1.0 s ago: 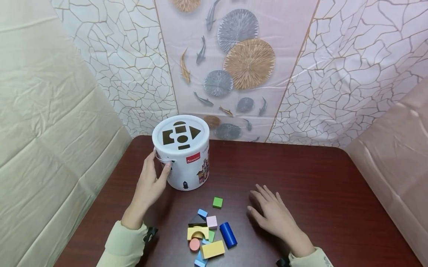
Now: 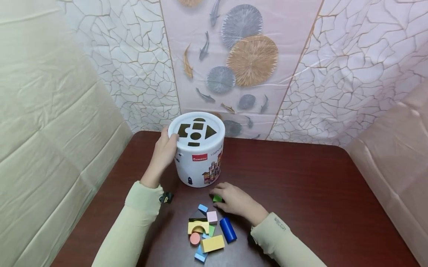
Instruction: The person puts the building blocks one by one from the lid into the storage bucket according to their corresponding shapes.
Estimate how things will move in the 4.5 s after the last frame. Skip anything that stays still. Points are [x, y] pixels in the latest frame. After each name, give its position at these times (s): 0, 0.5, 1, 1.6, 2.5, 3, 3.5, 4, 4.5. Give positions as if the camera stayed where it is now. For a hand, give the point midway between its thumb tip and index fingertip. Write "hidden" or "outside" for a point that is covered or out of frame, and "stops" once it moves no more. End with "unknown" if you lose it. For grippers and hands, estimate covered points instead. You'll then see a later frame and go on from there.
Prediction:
flat green square block: [217, 199] [214, 171] [203, 120] [193, 136] hidden hidden hidden hidden hidden
small light blue block: [203, 208] [203, 208] [203, 208] [203, 208] [203, 208] [203, 204] [201, 201] [197, 170] [193, 137]
right hand: [217, 198] [216, 172] [205, 122] [193, 136] unknown

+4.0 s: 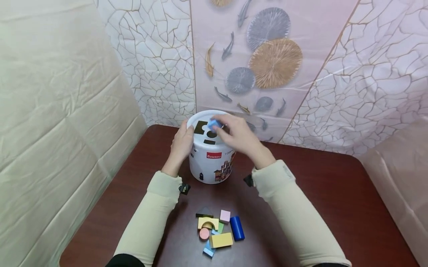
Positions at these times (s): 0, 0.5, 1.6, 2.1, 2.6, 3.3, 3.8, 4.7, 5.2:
small light blue block: [211, 168] [210, 135] hidden hidden hidden hidden hidden hidden hidden
dark triangular block: [204, 215] [204, 215] [204, 215] [204, 215] [202, 210] [216, 124] [226, 123] [226, 127] [226, 127]

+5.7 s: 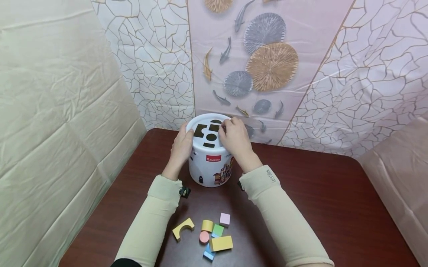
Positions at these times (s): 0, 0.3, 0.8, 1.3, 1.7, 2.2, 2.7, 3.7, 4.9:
pink cube: [225, 220] [225, 220] [225, 220] [225, 220] [225, 220] [225, 220] [225, 220] [225, 220] [216, 150]
right hand: [226, 127] [225, 132] [228, 149] [238, 167] [237, 170] [225, 181] [208, 189] [209, 179] [221, 155]

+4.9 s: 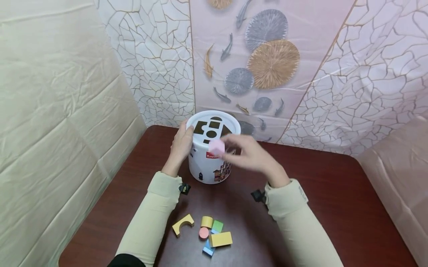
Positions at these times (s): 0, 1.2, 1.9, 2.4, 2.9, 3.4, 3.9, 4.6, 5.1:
short coral-red cylinder: [203, 233] [203, 233] [207, 220] [214, 211] [205, 166] [207, 126] hidden hidden hidden
yellow half-cylinder block: [207, 221] [207, 221] [208, 208] [211, 206] [213, 203] stops
right hand: [221, 152] [201, 219] [206, 216] [214, 211] [207, 166] [206, 125] [207, 133] [207, 132] [202, 146]

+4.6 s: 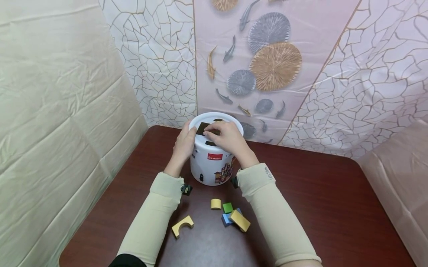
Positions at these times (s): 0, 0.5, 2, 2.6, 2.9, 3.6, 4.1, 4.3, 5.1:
yellow arch block: [182, 223] [182, 223] [182, 223] [182, 223] [182, 223] [181, 219] [205, 127] [201, 130] [202, 132]
right hand: [209, 132] [204, 146] [180, 210] [181, 204] [191, 190] [191, 217] [211, 126] [210, 124] [207, 127]

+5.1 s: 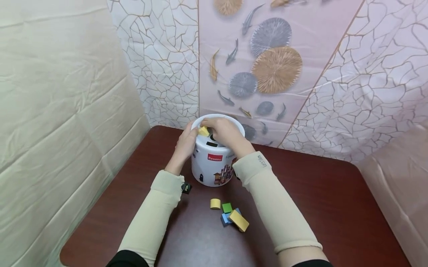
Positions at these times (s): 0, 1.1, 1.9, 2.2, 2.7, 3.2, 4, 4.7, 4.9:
long dark blue cylinder: [270, 209] [270, 209] [262, 184] [246, 147] [217, 115] [222, 118] [215, 130] hidden hidden
right hand: [209, 127] [242, 153] [259, 184] [248, 149] [221, 112] [222, 115] [214, 132] [233, 149] [240, 170]

